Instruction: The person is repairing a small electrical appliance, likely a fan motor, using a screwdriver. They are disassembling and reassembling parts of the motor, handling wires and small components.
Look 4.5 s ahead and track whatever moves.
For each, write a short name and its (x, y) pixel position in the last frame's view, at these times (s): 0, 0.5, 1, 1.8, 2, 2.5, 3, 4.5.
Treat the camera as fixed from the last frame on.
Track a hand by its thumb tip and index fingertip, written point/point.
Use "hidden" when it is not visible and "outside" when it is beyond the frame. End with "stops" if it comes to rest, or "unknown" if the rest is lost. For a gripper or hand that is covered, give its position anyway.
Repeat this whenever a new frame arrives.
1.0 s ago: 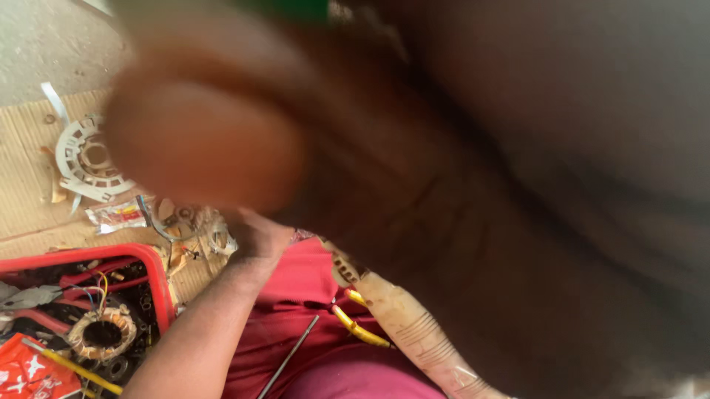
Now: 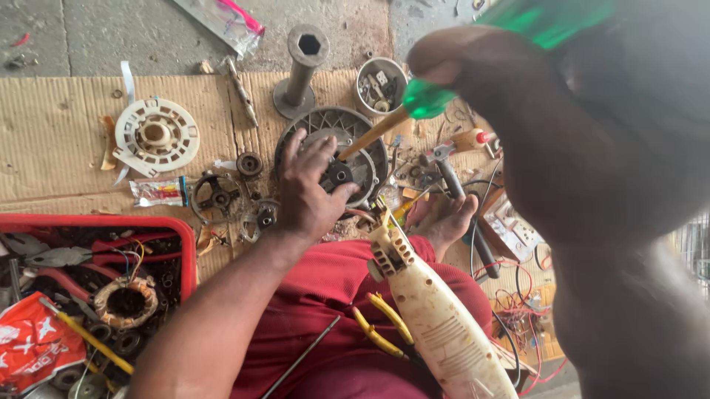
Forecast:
green-handled screwdriver: (430, 96) (434, 89) (426, 89) (402, 70) (418, 78) (392, 98) (382, 86) (504, 137)
left hand: (358, 186)/(333, 137) (359, 187)/(336, 137) (358, 188)/(335, 138) (356, 188)/(334, 132) (359, 189)/(337, 137) (359, 186)/(336, 136) (348, 176)/(341, 137) (348, 164)/(344, 129)
right hand: (479, 83)/(464, 71) (468, 36)/(478, 22) (484, 76)/(485, 62) (441, 24)/outside outside/(455, 2) (433, 82)/(421, 43) (400, 116)/(415, 67) (549, 105)/(619, 39)

